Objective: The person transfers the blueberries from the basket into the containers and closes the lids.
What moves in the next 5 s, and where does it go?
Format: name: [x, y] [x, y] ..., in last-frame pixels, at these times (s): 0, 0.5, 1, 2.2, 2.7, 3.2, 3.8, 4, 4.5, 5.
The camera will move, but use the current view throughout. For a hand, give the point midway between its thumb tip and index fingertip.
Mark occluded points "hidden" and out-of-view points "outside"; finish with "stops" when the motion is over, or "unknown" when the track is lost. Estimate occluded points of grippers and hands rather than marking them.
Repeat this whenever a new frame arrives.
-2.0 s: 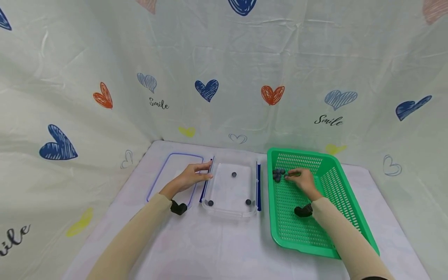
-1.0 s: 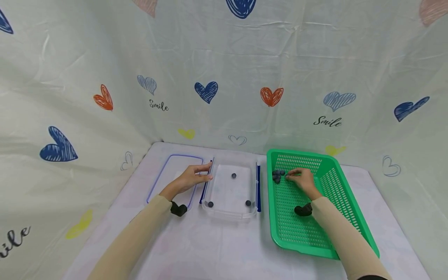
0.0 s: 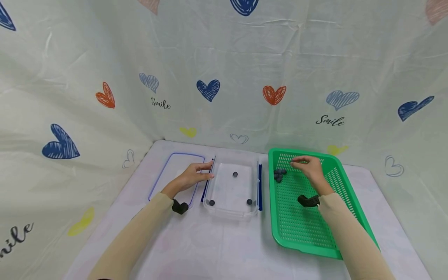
blueberry: [292, 162] [282, 161] [274, 158] [253, 157] [246, 159] [240, 164] [251, 178] stops
right hand: [291, 162] [282, 161] [273, 158] [252, 158] [243, 160] [238, 165] [237, 166] [239, 166] [249, 158] [266, 155]

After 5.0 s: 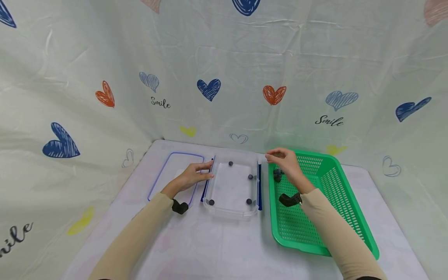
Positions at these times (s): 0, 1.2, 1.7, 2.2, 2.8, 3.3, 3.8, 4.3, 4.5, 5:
blueberry: [278, 180] [278, 180] [278, 180] [277, 180] [278, 180] [280, 177] [282, 173] [284, 169] [285, 165] [280, 160]
right hand: [265, 155] [279, 174] [278, 179] [277, 181] [278, 181] [279, 178] [282, 174] [285, 168] [285, 165] [279, 160]

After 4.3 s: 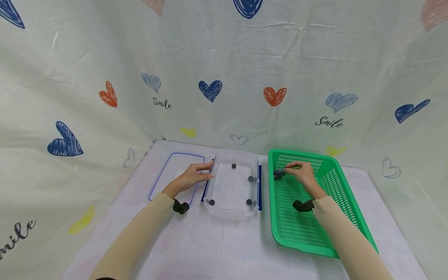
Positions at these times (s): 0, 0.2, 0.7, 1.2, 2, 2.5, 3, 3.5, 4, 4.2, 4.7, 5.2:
blueberry: [284, 170] [285, 166] [280, 161] [275, 157] [262, 155] [254, 157] [248, 160] [235, 185] stops
right hand: [285, 169] [285, 166] [280, 161] [275, 158] [261, 156] [254, 157] [247, 161] [249, 161] [259, 156] [264, 155] [275, 156] [282, 160]

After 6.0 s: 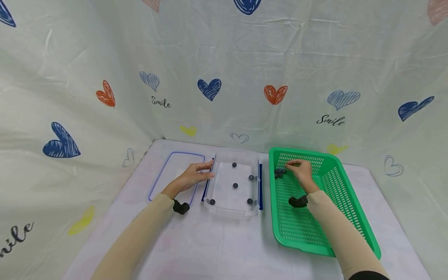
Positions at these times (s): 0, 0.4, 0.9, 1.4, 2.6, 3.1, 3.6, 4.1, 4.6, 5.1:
blueberry: [284, 171] [284, 171] [283, 172] [284, 171] [289, 164] [290, 161] [289, 157] [281, 153] [269, 150] [259, 151]
right hand: [286, 165] [286, 168] [284, 171] [283, 172] [289, 163] [290, 159] [289, 155] [281, 152] [268, 150] [258, 151]

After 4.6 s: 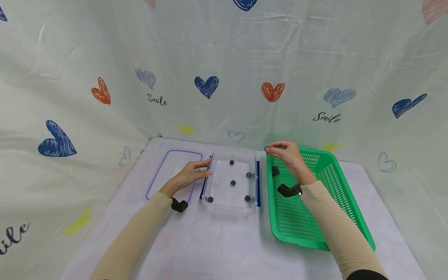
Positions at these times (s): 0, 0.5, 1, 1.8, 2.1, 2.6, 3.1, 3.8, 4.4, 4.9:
blueberry: [267, 148] [257, 148] [250, 153] [246, 158] [245, 159] [245, 160] [245, 161] [228, 175] stops
right hand: [265, 147] [256, 148] [249, 152] [244, 158] [243, 159] [243, 160] [243, 160] [246, 157] [262, 150] [272, 151]

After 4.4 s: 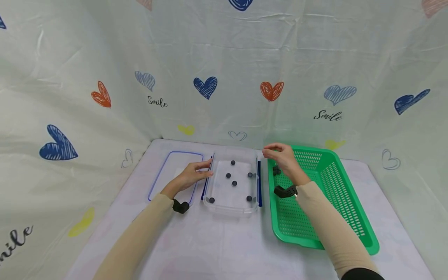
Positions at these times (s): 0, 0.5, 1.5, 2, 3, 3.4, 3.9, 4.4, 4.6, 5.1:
blueberry: [279, 172] [279, 172] [279, 172] [279, 172] [278, 172] [278, 171] [281, 170] [284, 165] [284, 164] [287, 159]
right hand: [262, 149] [272, 151] [281, 164] [281, 169] [278, 172] [278, 172] [281, 172] [283, 166] [284, 164] [287, 159]

